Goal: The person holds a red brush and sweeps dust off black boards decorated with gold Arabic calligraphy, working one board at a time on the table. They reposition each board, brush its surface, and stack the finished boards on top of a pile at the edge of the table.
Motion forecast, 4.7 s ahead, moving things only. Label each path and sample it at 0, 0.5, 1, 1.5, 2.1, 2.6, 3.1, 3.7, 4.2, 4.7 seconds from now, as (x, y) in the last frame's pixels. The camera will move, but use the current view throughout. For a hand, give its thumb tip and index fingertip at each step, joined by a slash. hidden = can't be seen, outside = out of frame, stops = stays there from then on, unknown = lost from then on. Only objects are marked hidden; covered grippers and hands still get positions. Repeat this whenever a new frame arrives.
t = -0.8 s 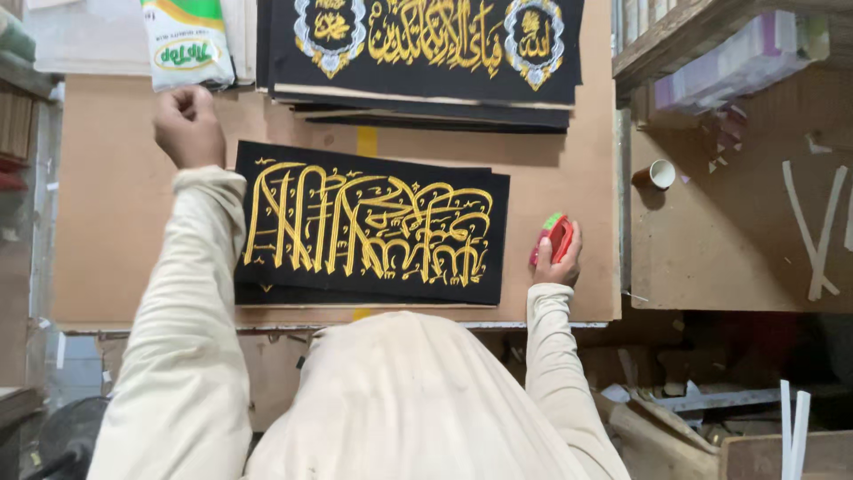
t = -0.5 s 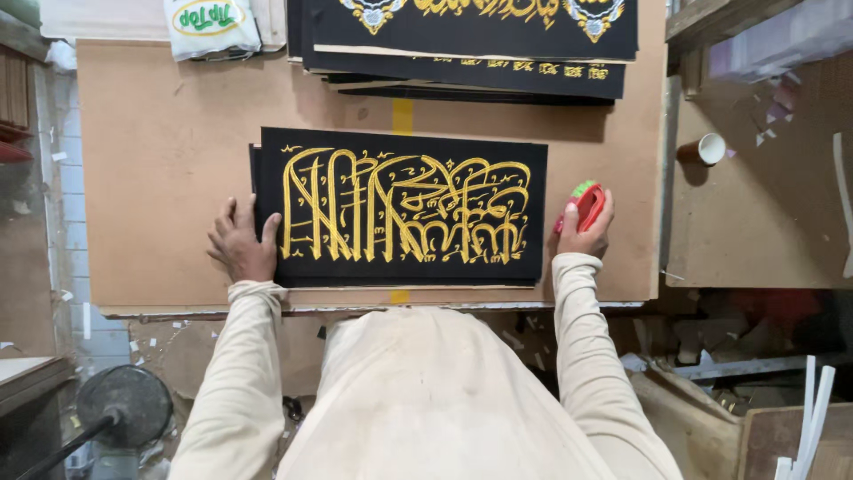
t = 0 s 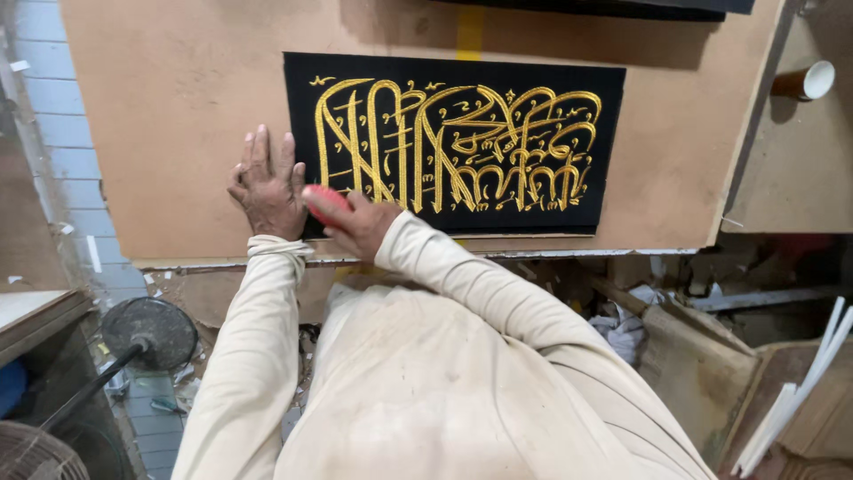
red brush: (328, 205) (604, 199) (606, 131) (624, 100) (316, 76) (311, 122) (332, 244) (656, 199) (617, 190) (805, 56)
black board with large gold calligraphy: (453, 147) (444, 153) (443, 150) (439, 156) (447, 151) (447, 151) (447, 151) (465, 166) (484, 159) outside
left hand: (302, 158)/(289, 126) (302, 165)/(290, 136) (302, 166)/(290, 139) (303, 164)/(292, 137) (291, 162)/(294, 139) (295, 155)/(296, 143) (301, 151)/(294, 133) (312, 184)/(296, 173) (296, 159)/(287, 183) outside
right hand: (333, 234)/(311, 192) (588, 200)/(631, 179) (568, 116)/(608, 89) (596, 72)/(654, 43) (309, 95)/(286, 27) (315, 147)/(286, 89) (341, 269)/(316, 233) (653, 199)/(653, 203) (621, 191)/(618, 201) (811, 77)/(788, 66)

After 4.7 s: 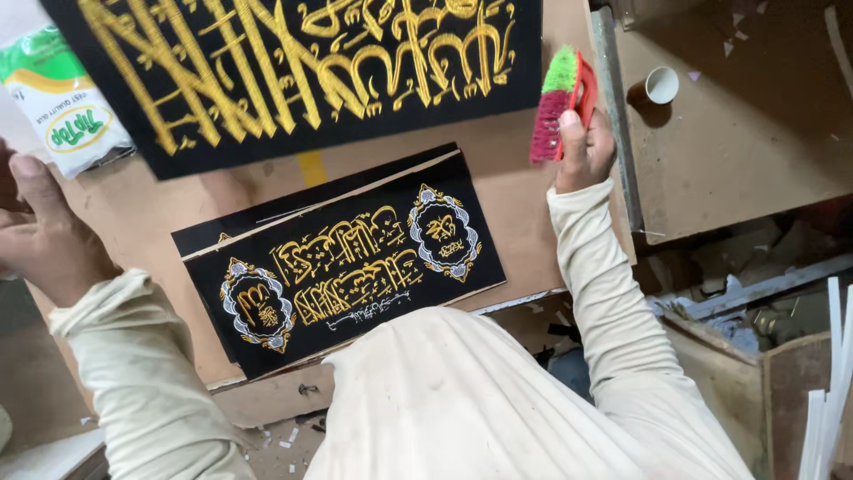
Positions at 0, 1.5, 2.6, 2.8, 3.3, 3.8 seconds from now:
red brush: (564, 104) (457, 255) (217, 316) (171, 328) (284, 223) (531, 248)
black calligraphy board with two silver medallions: (349, 264) (313, 258) (327, 252) stops
left hand: (35, 166)/(26, 150) (254, 362)/(196, 334) (232, 354)/(168, 341) (236, 357)/(174, 341) (234, 358)/(180, 338) (233, 357)/(180, 336)
right hand: (571, 122)/(562, 112) (448, 252)/(464, 249) unknown

